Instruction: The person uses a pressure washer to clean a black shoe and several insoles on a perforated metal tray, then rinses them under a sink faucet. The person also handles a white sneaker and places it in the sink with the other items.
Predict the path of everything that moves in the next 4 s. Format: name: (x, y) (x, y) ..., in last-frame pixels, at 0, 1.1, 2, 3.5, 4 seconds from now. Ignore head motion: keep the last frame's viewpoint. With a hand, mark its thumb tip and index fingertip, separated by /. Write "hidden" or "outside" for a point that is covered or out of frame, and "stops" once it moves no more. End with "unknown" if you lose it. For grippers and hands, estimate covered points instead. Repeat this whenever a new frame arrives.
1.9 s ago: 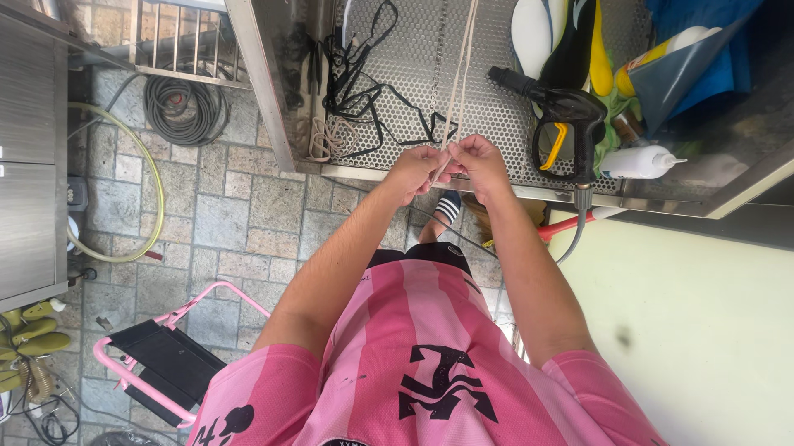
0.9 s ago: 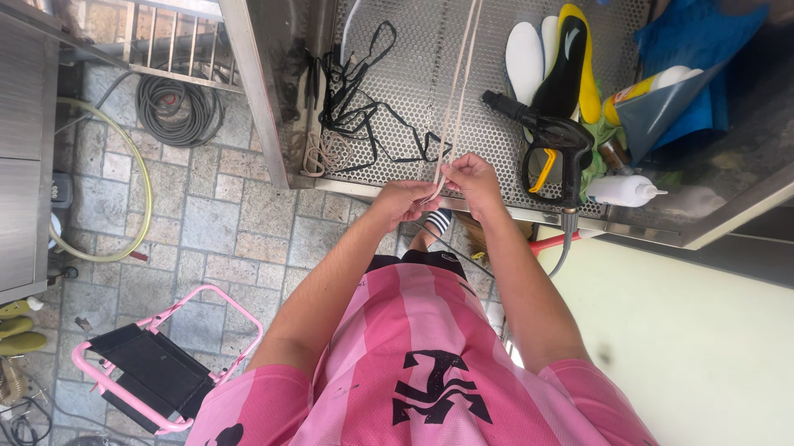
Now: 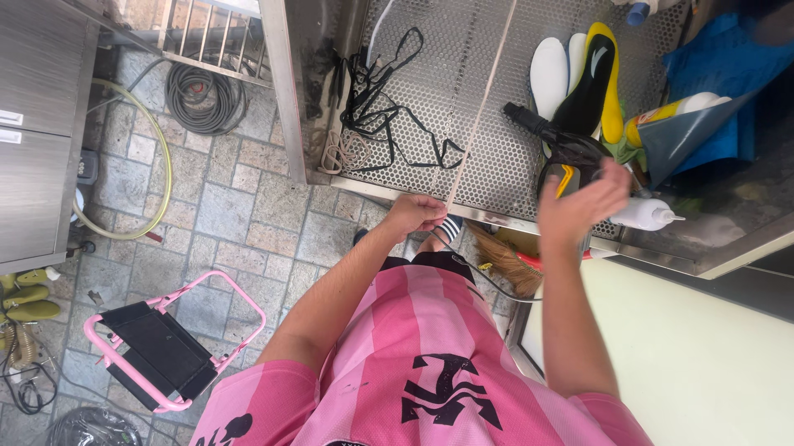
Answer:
beige shoelace: (484, 102) (480, 160) (483, 138) (488, 104) (484, 150)
black pressure washer gun: (573, 149) (507, 335) (524, 228) (630, 37) (524, 310)
left hand: (443, 209)/(444, 209) (465, 220)/(466, 223) (457, 237)/(457, 241) (448, 236)/(448, 236) (465, 235)/(463, 243)
right hand: (550, 182)/(593, 166) (493, 345)/(491, 357) (507, 238)/(510, 252) (609, 66)/(601, 82) (501, 330)/(502, 340)

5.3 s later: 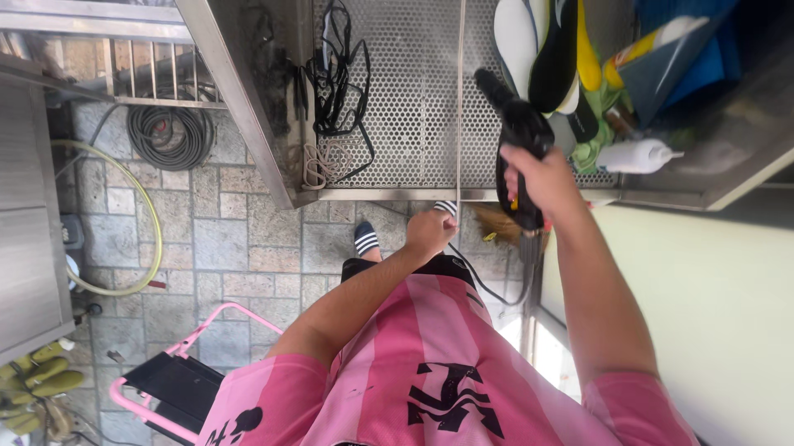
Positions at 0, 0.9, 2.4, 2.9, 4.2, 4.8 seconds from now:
beige shoelace: (460, 105) (462, 35) (430, 141) (330, 166) (378, 115) (378, 115)
black pressure washer gun: (524, 130) outside (601, 1) stops
black shoelace: (344, 99) (344, 99) (344, 99) (344, 99) (525, 83) (584, 15)
left hand: (457, 228)/(455, 226) (456, 147)/(435, 142) (387, 167)/(388, 165) (306, 173)/(302, 158) (534, 56)/(534, 46) unknown
right hand: (506, 150)/(510, 161) (602, 6)/(596, 10) (498, 123)/(484, 128) (332, 198)/(316, 163) (494, 129)/(496, 125) (564, 200)/(557, 202)

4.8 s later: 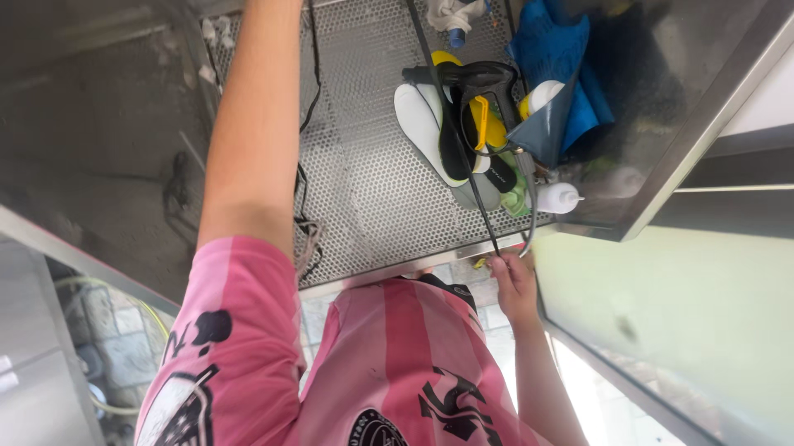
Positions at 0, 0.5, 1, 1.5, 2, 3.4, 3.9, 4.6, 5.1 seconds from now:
black shoelace: (449, 118) (389, 125) (381, 114) (379, 130) (261, 157) stops
stack of insoles: (444, 139) (444, 139) (444, 139) (444, 139) (441, 130) (298, 198) (292, 196) (323, 185) (310, 198)
yellow insole: (478, 109) (478, 109) (478, 109) (478, 109) (478, 109) (478, 109) (400, 111) (323, 158) (315, 175)
right hand: (495, 262)/(491, 263) (450, 268)/(452, 258) (472, 265)/(472, 255) (404, 234)/(400, 223) (485, 119)/(505, 83) (459, 115)/(461, 83) (421, 132)/(431, 85) (326, 203)/(354, 143) (322, 215)/(325, 183)

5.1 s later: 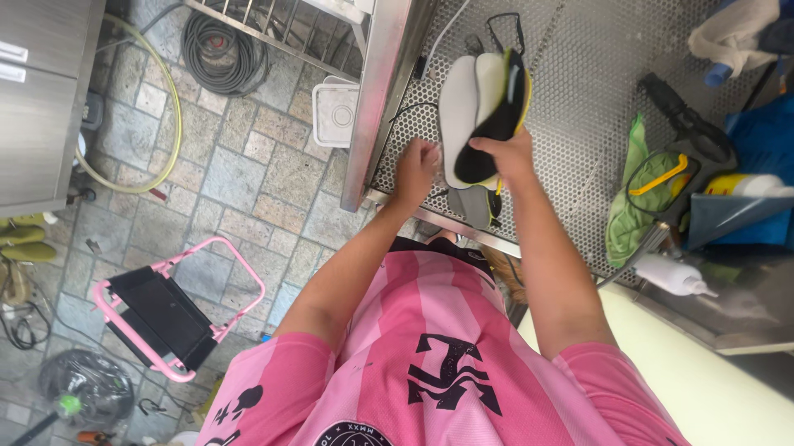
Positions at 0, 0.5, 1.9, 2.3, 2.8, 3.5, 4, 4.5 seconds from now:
stack of insoles: (484, 121) (547, 166) (441, 241) (217, 241) (71, 138) outside outside outside
yellow insole: (522, 105) (601, 153) (492, 226) (207, 216) (5, 93) outside outside outside
left hand: (433, 152)/(431, 151) (519, 172)/(523, 166) (402, 248)/(412, 233) (207, 255)/(219, 239) (53, 147)/(53, 131) outside outside outside
right hand: (472, 144)/(489, 116) (545, 190)/(532, 168) (434, 281)/(434, 235) (238, 273)/(225, 231) (106, 170)/(97, 135) outside outside outside

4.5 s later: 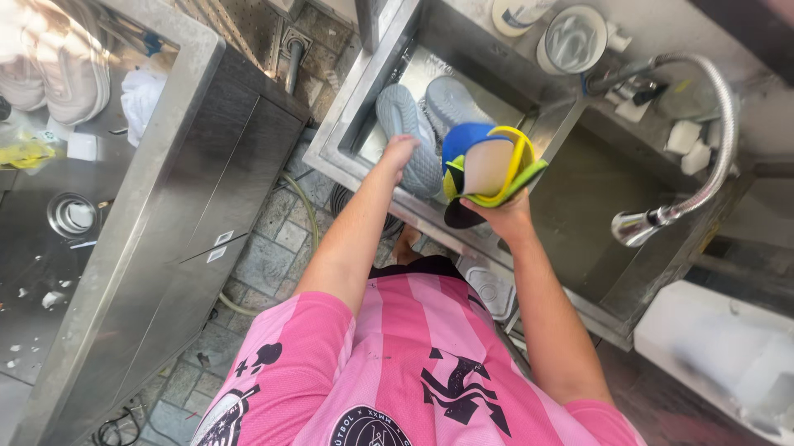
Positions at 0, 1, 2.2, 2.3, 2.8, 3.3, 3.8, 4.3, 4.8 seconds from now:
stack of insoles: (488, 167) (387, 82) (301, 38) (297, 32) (303, 44) (375, 88) (548, 195) (585, 227) (551, 212)
yellow insole: (515, 167) (428, 53) (332, 5) outside (337, 18) (419, 75) (595, 212) (629, 248) (586, 229)
white sneaker: (74, 62) (74, 62) (87, 89) (80, 95) (50, 100) (54, 45) (294, 88) (463, 103) (440, 133)
white sneaker: (19, 56) hidden (16, 30) (0, 31) outside outside outside (533, 74) (486, 83)
left hand: (418, 137)/(415, 134) (95, 135)/(94, 129) (47, 80)/(42, 72) (45, 85)/(41, 74) (22, 64)/(39, 60) outside (246, 38)/(240, 24) (457, 96)/(464, 87) (418, 129)/(412, 121)
right hand: (464, 200)/(485, 167) (366, 145)/(366, 98) (283, 98)/(290, 52) (278, 95)/(284, 48) (281, 108)/(286, 62) (338, 142)/(354, 99) (484, 215)/(519, 188) (523, 234)/(556, 218) (499, 219)/(529, 206)

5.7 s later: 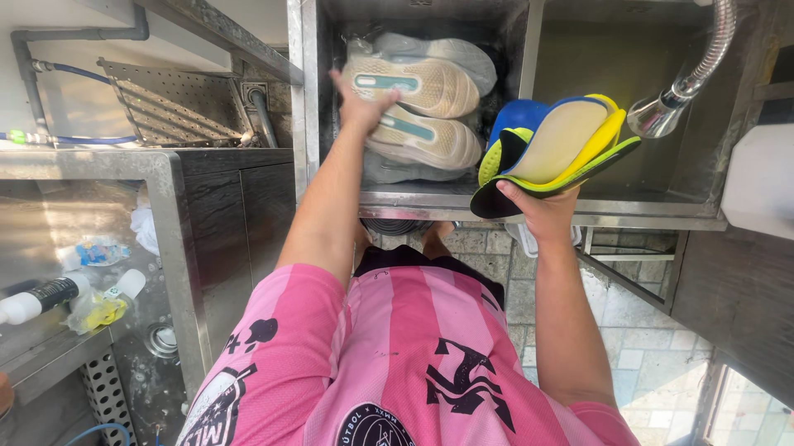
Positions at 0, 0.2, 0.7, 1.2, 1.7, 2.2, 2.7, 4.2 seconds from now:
stack of insoles: (552, 151) (556, 154) (534, 150) (533, 148) (515, 134) (523, 135) (540, 137) (533, 141)
yellow insole: (593, 149) (600, 150) (572, 138) (577, 135) (555, 120) (563, 121) (583, 117) (574, 117)
white sneaker: (422, 139) (424, 126) (427, 130) (353, 65) (373, 71) (353, 89) (355, 104) (359, 113)
white sneaker: (412, 84) (399, 108) (399, 108) (399, 108) (399, 108) (399, 108) (399, 108) (421, 102)
left hand: (399, 97)/(333, 75) (380, 95)/(363, 92) (382, 125)/(386, 119) (324, 132)/(338, 119) (397, 128)/(359, 70) (380, 153)/(347, 101) (380, 159)/(343, 109) (428, 152)/(423, 104)
right hand: (503, 184)/(530, 156) (504, 187)/(531, 159) (490, 187)/(515, 156) (487, 184)/(513, 151) (474, 178)/(496, 149) (477, 177)/(498, 150) (491, 176)/(516, 149) (491, 179)/(512, 154)

